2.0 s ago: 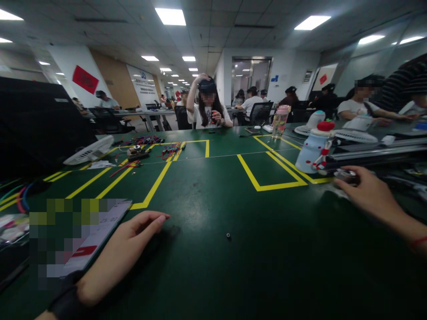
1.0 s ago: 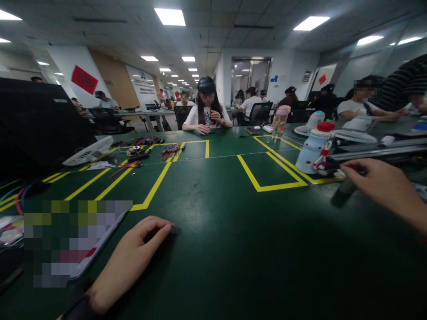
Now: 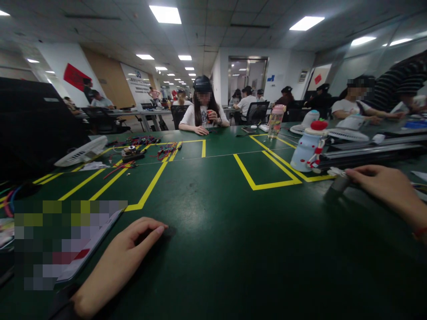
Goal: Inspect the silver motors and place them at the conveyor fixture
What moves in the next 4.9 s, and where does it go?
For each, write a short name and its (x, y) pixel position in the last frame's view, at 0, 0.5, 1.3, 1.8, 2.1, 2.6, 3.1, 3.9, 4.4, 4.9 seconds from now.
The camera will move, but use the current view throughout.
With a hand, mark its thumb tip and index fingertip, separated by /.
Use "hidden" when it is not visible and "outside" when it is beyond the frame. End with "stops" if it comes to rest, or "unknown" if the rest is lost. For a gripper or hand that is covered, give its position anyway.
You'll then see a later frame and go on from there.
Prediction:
silver cylindrical motor: (339, 186) (339, 184) (233, 239) (224, 219) (227, 228) (227, 229) (234, 226) (345, 183) (341, 185) (341, 185)
small dark metal gear: hidden hidden hidden hidden (228, 226) (227, 223) (225, 229) (223, 236) hidden hidden
left hand: (164, 228)/(168, 229) (164, 228)/(168, 229) (232, 248)/(237, 227) (223, 234)/(224, 218) (232, 239)/(232, 230) (228, 239)/(232, 219) (219, 228)/(222, 227) (148, 221)/(150, 216) (149, 225)/(150, 222) (154, 229)/(158, 223)
right hand: (347, 173)/(352, 174) (339, 179)/(348, 175) (238, 224)/(224, 232) (243, 219)/(235, 211) (236, 240)/(227, 226) (232, 243)/(226, 217) (235, 241)/(230, 218) (334, 181)/(350, 170) (225, 235)/(223, 232) (352, 174)/(351, 173)

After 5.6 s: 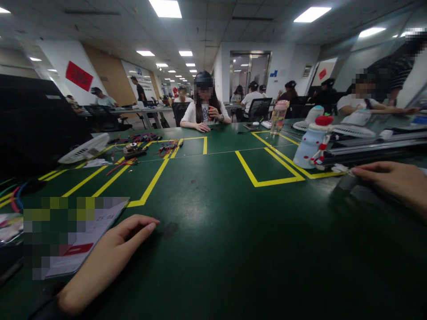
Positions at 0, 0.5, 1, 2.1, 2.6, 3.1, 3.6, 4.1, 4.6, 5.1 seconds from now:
silver cylindrical motor: (346, 182) (346, 182) hidden (236, 241) (228, 226) (228, 228) (230, 226) (240, 216) (296, 198) (342, 183)
small dark metal gear: hidden hidden hidden hidden (228, 223) (228, 223) (226, 228) (223, 234) (223, 234) hidden
left hand: (156, 226)/(159, 223) (155, 227)/(158, 223) (156, 227)/(159, 223) (235, 247)/(240, 231) (236, 239)/(236, 229) unknown

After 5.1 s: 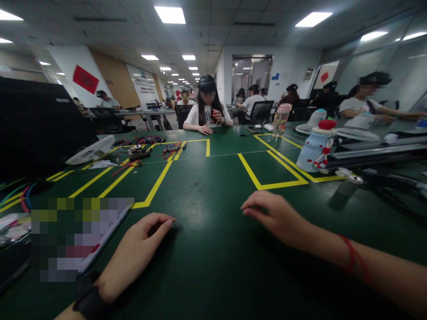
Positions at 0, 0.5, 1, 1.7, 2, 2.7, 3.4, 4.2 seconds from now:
silver cylindrical motor: (348, 188) (348, 188) (348, 188) (348, 188) (348, 188) (336, 183) (241, 255) (235, 229)
left hand: (174, 220)/(176, 221) (175, 222)/(178, 223) (175, 222)/(178, 224) (175, 223)/(179, 225) (175, 222)/(178, 225) (180, 224)/(183, 224) (244, 264)/(247, 242) (240, 242)/(241, 232)
right hand: (249, 211)/(247, 211) (350, 174)/(355, 176) (352, 174)/(359, 176) (349, 175)/(356, 176) (352, 176)/(359, 177) (330, 184)/(337, 174) (246, 241)/(231, 251) (244, 240)/(236, 222)

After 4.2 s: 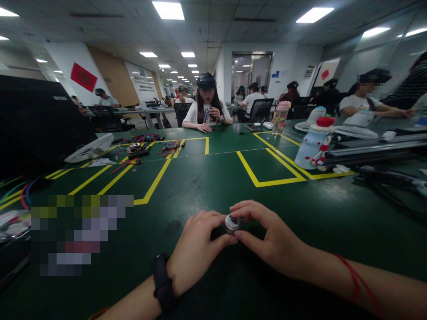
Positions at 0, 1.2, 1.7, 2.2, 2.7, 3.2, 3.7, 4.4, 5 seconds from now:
silver cylindrical motor: (232, 225) (245, 214) (355, 182) (352, 185) (352, 185) (352, 185) (352, 185) (352, 184) (291, 186)
small dark metal gear: (233, 219) (228, 231) (228, 231) hidden hidden hidden hidden hidden hidden
left hand: (237, 238)/(238, 228) (222, 224)/(223, 217) (160, 212)/(162, 210) (163, 215)/(165, 214) (166, 216)/(169, 216) (166, 217)/(168, 216) (166, 217)/(169, 217) (164, 219)/(167, 216) (181, 215)/(183, 207)
right hand: (241, 235)/(232, 218) (248, 223)/(243, 199) (345, 181)/(356, 172) (229, 236)/(225, 227) (357, 169)/(359, 170) (358, 170)/(361, 173) (358, 173)/(362, 174) (363, 176)/(367, 176) (297, 184)/(300, 179)

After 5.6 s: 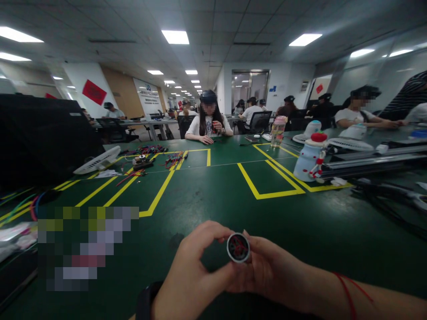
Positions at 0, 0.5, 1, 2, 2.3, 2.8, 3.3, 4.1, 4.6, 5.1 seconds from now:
silver cylindrical motor: (238, 248) (223, 233) (233, 249) (235, 235) (241, 231) (245, 227) (354, 197) (350, 200) stops
small dark metal gear: hidden hidden (231, 249) hidden hidden (229, 240) (229, 240) hidden hidden hidden
left hand: (235, 261)/(238, 246) (226, 246)/(226, 233) (234, 260)/(240, 244) (234, 226)/(238, 232) (224, 223)/(227, 225) (222, 231)/(225, 228) (161, 224)/(161, 226) (164, 228)/(164, 229) stops
right hand: (247, 234)/(229, 258) (246, 237)/(236, 226) (243, 265)/(232, 248) (236, 251)/(231, 227) (242, 243)/(235, 222) (248, 234)/(243, 214) (345, 194)/(359, 185) (328, 179)/(328, 177) (357, 187)/(363, 187) (358, 187)/(366, 188)

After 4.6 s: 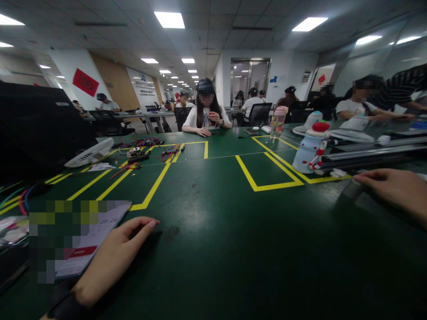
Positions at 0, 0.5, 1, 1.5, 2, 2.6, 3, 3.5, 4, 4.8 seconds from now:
silver cylindrical motor: (352, 190) (352, 190) (352, 190) (348, 182) (240, 240) (231, 235) (223, 220) (239, 239) (232, 227) (236, 226)
left hand: (158, 222)/(159, 222) (157, 223)/(159, 222) (157, 223)/(159, 223) (161, 225)/(163, 223) (238, 249)/(241, 230) (233, 247)/(234, 231) (228, 220)/(220, 229) (239, 232)/(252, 274) (231, 223)/(237, 218) (230, 234)/(231, 231)
right hand: (358, 178)/(364, 179) (359, 178)/(367, 179) (364, 179)/(370, 181) (343, 181)/(355, 177) (245, 221)/(237, 230) (247, 223)/(235, 242) (245, 232)/(239, 218) (244, 231)/(238, 218) (234, 241)/(231, 219) (236, 240)/(234, 210)

